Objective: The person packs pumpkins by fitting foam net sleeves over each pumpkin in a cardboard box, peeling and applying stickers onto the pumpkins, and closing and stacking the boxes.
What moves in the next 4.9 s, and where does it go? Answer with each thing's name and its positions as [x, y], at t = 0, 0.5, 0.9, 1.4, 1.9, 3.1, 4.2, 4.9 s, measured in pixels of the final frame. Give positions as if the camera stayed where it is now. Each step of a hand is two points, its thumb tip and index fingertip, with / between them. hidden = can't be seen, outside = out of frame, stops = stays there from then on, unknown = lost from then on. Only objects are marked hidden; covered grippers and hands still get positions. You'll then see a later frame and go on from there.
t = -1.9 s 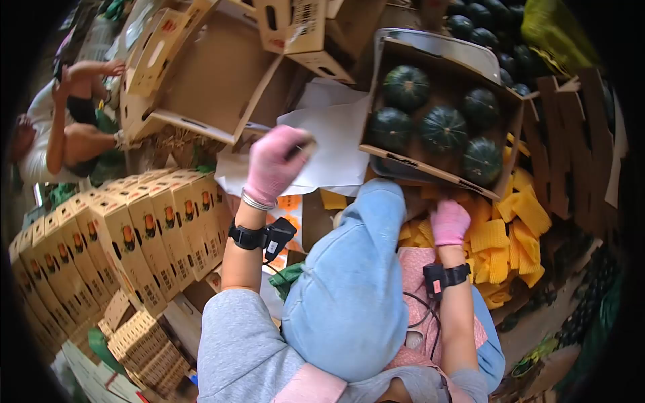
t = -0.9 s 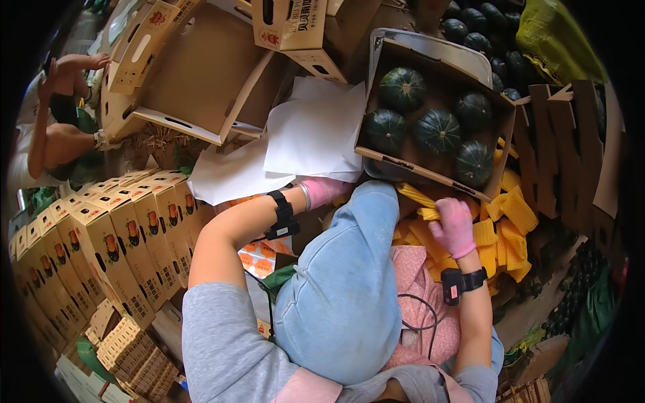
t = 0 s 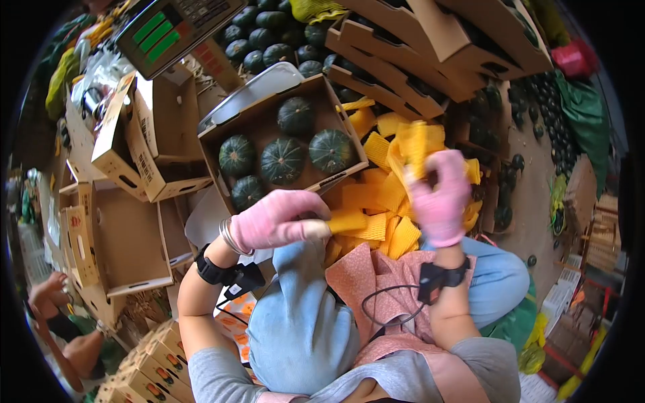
dark green pumpkin: [283, 160] [283, 160] [283, 160] [283, 160] [283, 160] [247, 185] [244, 189] [282, 161]
yellow foam net sleeve: [345, 222] [247, 197] [231, 195] [244, 208] [257, 230] [241, 180] [242, 190] [281, 158]
left hand: [320, 239]/[326, 213] [245, 218]/[243, 218] [224, 211]/[224, 200] [241, 220]/[234, 206] [229, 207]/[245, 203] [216, 170]/[218, 171] [249, 208]/[226, 171] [273, 178]/[262, 159]
right hand: [410, 177]/[422, 172] [246, 227]/[252, 203] [247, 194]/[243, 178] [252, 204]/[243, 193] [286, 226]/[271, 230] [252, 150]/[253, 149] [266, 173]/[251, 160] [392, 138]/[404, 126]

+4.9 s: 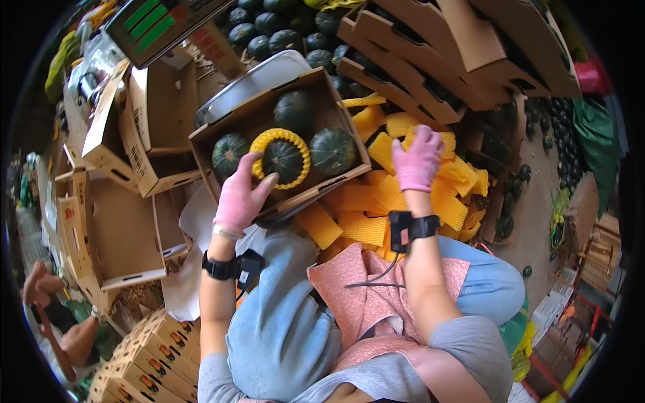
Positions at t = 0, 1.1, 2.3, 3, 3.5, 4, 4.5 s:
dark green pumpkin: [281, 160] [274, 164] [228, 168] stops
dark green pumpkin: [293, 111] [284, 105] [279, 112] [279, 112] [279, 112] [279, 112] [269, 136]
yellow foam net sleeve: [280, 159] [270, 163] [220, 167] stops
yellow foam net sleeve: [413, 139] [346, 99] [261, 158] [264, 193] [264, 222] [305, 120] [271, 173]
left hand: [271, 178]/[261, 157] [271, 174]/[275, 159] [258, 178]/[259, 175] [223, 203]/[247, 186] [255, 236]/[258, 227] [286, 106]/[283, 109] [245, 147]/[245, 146]
right hand: [402, 142]/[415, 130] [287, 123]/[271, 121] [287, 214]/[297, 109] [292, 189]/[282, 179] [280, 200]/[270, 198] [326, 96]/[322, 102] [289, 147]/[289, 141]

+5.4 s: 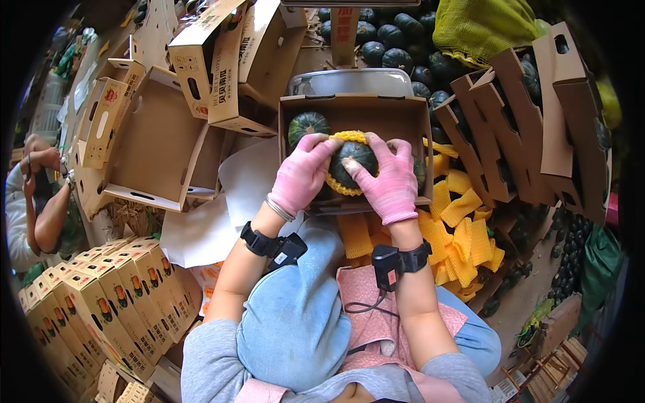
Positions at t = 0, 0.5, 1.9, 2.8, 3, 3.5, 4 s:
dark green pumpkin: [353, 164] [383, 154] [404, 121] stops
dark green pumpkin: [418, 173] hidden [424, 175] [369, 121] stops
yellow foam net sleeve: [350, 163] [378, 148] [408, 120] stops
yellow foam net sleeve: hidden hidden [466, 201] [438, 177] [430, 160] [412, 187] [403, 182]
left hand: [327, 159]/[341, 143] [342, 162]/[346, 132] [403, 177]/[427, 171] [438, 198]/[435, 165] [418, 184]/[421, 162] [383, 181]/[393, 177] [375, 158]/[394, 163]
right hand: [350, 165]/[371, 135] [363, 175]/[398, 111] [446, 215]/[457, 205] [431, 183]/[459, 172] [434, 178]/[455, 165] [431, 204]/[428, 173] [428, 193]/[430, 172]

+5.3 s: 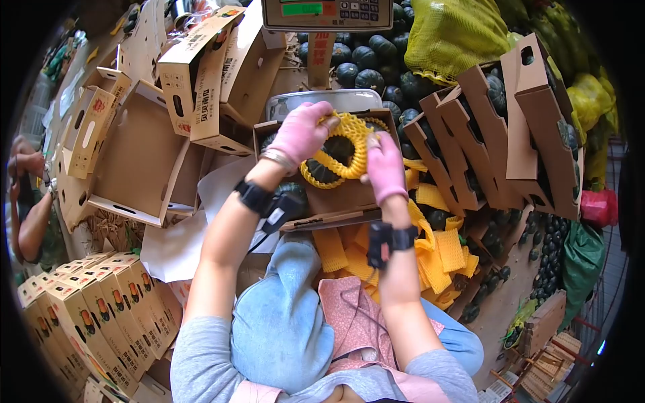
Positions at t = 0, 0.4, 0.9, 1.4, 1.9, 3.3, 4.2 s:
dark green pumpkin: [338, 150] [338, 150] [333, 168] [344, 170] [336, 164] [378, 181] [380, 185]
yellow foam net sleeve: [341, 145] [326, 167] [325, 168] [328, 169] [324, 164] [372, 180] [383, 186]
left hand: [336, 123]/[330, 119] [313, 152]/[315, 147] [309, 138]/[305, 141] [317, 157]/[327, 146] [308, 148]/[314, 139] [335, 228]/[339, 226] [285, 169]/[304, 134]
right hand: [372, 136]/[365, 138] [349, 156]/[352, 152] [351, 146]/[350, 153] [349, 176]/[349, 160] [348, 163]/[348, 150] [361, 200]/[370, 161] [414, 222]/[421, 215]

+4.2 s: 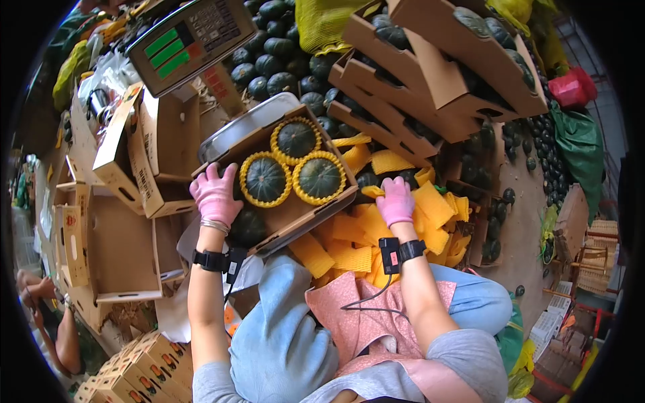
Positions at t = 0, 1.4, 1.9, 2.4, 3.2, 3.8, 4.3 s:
dark green pumpkin: [215, 183] [297, 166] [297, 166] [297, 166] [297, 166] [266, 182] [254, 196]
yellow foam net sleeve: [375, 191] [330, 172] [312, 216] [288, 256] [289, 178] [261, 180] [249, 194]
left hand: [234, 205]/[234, 167] [306, 198]/[300, 189] [297, 225]/[304, 206] [266, 227]/[279, 228] [275, 163]/[270, 156] [239, 165]/[241, 164] [250, 200]/[242, 178]
right hand: [381, 194]/[385, 184] [327, 191]/[342, 165] [316, 210]/[306, 198] [319, 258]/[298, 251] [309, 152]/[306, 150] [278, 149]/[282, 152] [281, 183]/[265, 174]

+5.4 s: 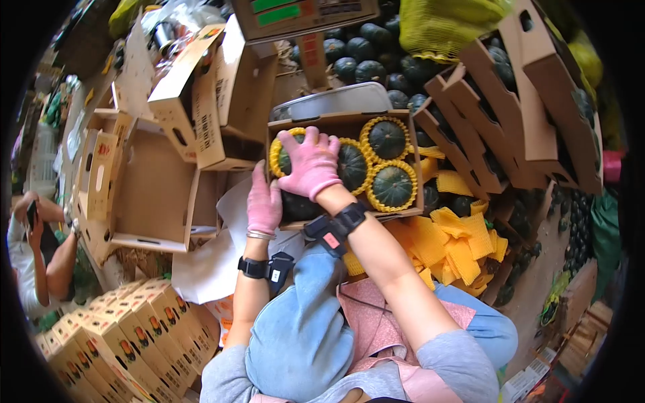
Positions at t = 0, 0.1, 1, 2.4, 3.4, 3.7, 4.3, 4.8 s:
dark green pumpkin: [292, 155] [295, 150] [308, 142] stops
dark green pumpkin: [297, 206] [297, 206] [340, 176] hidden hidden [382, 173] stops
yellow foam net sleeve: [289, 153] [292, 149] [312, 144] stops
yellow foam net sleeve: hidden hidden [444, 230] hidden [419, 233] [354, 224] [343, 234] [381, 173]
left hand: [274, 181]/[262, 161] [275, 174]/[266, 154] [346, 199]/[333, 150] unknown
right hand: [283, 178]/[285, 138] [284, 169]/[290, 131] [430, 240]/[436, 235] outside [431, 221]/[425, 219] [362, 220]/[356, 211] [369, 237]/[346, 232] [402, 165]/[400, 161]

